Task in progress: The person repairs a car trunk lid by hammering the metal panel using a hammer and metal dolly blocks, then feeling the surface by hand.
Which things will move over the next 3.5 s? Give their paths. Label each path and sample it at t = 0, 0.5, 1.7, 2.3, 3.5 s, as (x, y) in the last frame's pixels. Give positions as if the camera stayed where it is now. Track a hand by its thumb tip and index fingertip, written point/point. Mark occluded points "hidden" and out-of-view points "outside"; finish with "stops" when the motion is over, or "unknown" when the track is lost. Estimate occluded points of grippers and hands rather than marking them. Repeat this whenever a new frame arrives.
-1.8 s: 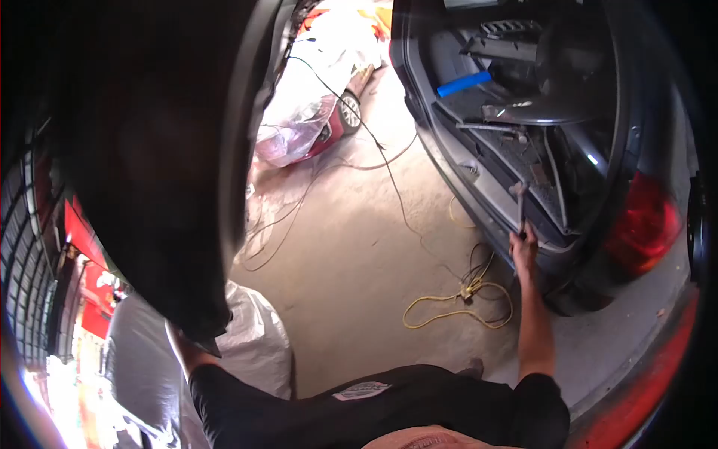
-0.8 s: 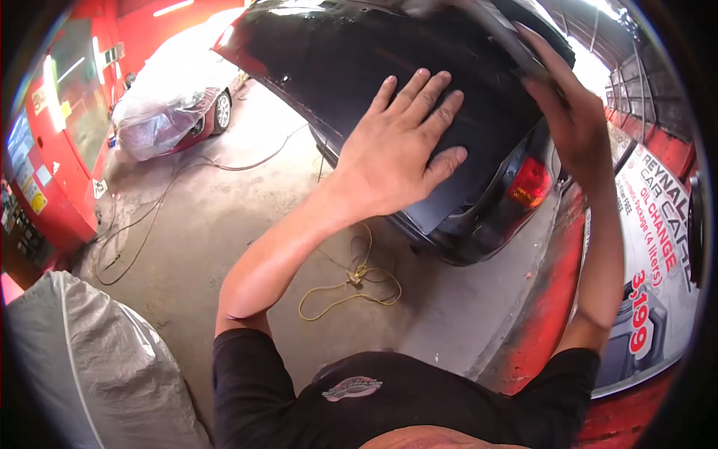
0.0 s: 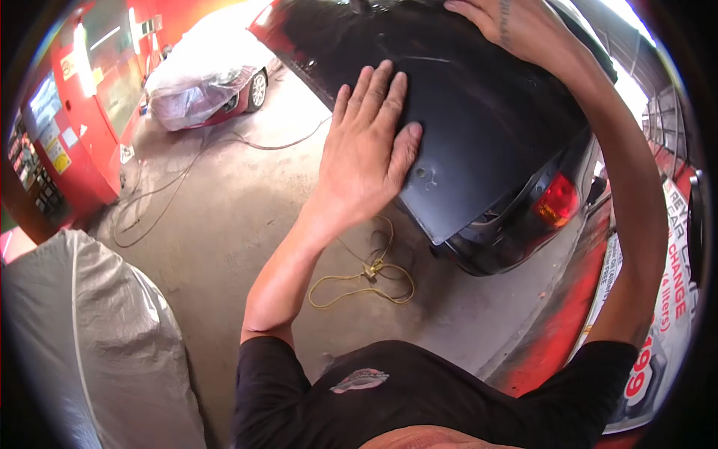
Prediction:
black car trunk lid: (449, 107) (428, 84) (431, 110) (434, 100) (407, 84)
metal body hammer: (387, 3) (398, 5) (475, 17) (472, 27) outside
left hand: (416, 126)/(395, 75) (417, 152)/(407, 98) (356, 6)/outside outside (340, 8)/outside
right hand: (466, 11)/outside (463, 19)/outside (525, 45)/(524, 21) (526, 50)/(522, 22) outside

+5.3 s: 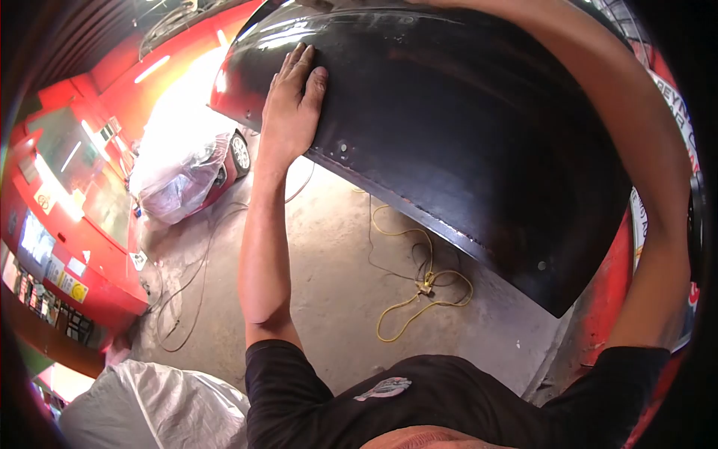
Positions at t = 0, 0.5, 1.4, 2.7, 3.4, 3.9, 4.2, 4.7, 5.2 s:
black car trunk lid: (438, 129) (451, 129) (552, 105) (470, 117) (536, 115) (483, 102) (485, 92) (587, 135) (470, 97)
metal body hammer: (348, 3) (482, 0) (585, 11) (575, 10) hidden hidden (651, 189) (612, 191) hidden
left hand: (321, 72)/(310, 49) (324, 26)/(321, 13) (523, 80)/(500, 35) (355, 16)/(349, 4) (518, 43)/outside outside outside (610, 151)/(591, 76) (349, 57)/(333, 30)
right hand: outside (560, 28)/outside (616, 56)/(616, 23) (615, 50)/(611, 27) unknown

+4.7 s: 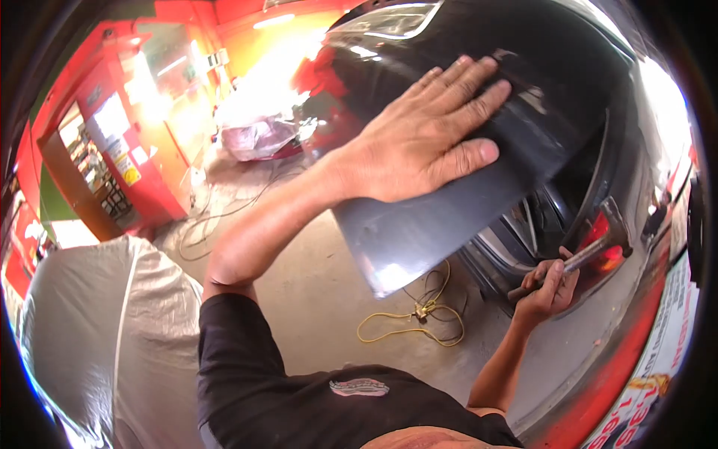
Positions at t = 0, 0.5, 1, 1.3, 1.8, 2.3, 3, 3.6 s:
black car trunk lid: (460, 129) (420, 108) (450, 90) (387, 76) (413, 67) (392, 70) (510, 136) (510, 136)
metal body hammer: (583, 257) hidden hidden hidden (379, 347) (373, 349) (366, 351) hidden
left hand: (490, 148)/(494, 75) (336, 68)/(344, 47) (302, 77)/(307, 69) (305, 84)/(305, 74) (294, 76)/(295, 70) (295, 92)/(288, 75) (306, 158)/(305, 148) (286, 327)/(281, 335)
right hand: (563, 262)/(561, 248) (471, 323)/(475, 324) (382, 379)/(386, 385) (375, 377)/(381, 383) (373, 356)/(379, 362) (374, 385)/(381, 392) (360, 358)/(366, 365) (388, 407)/(394, 409)

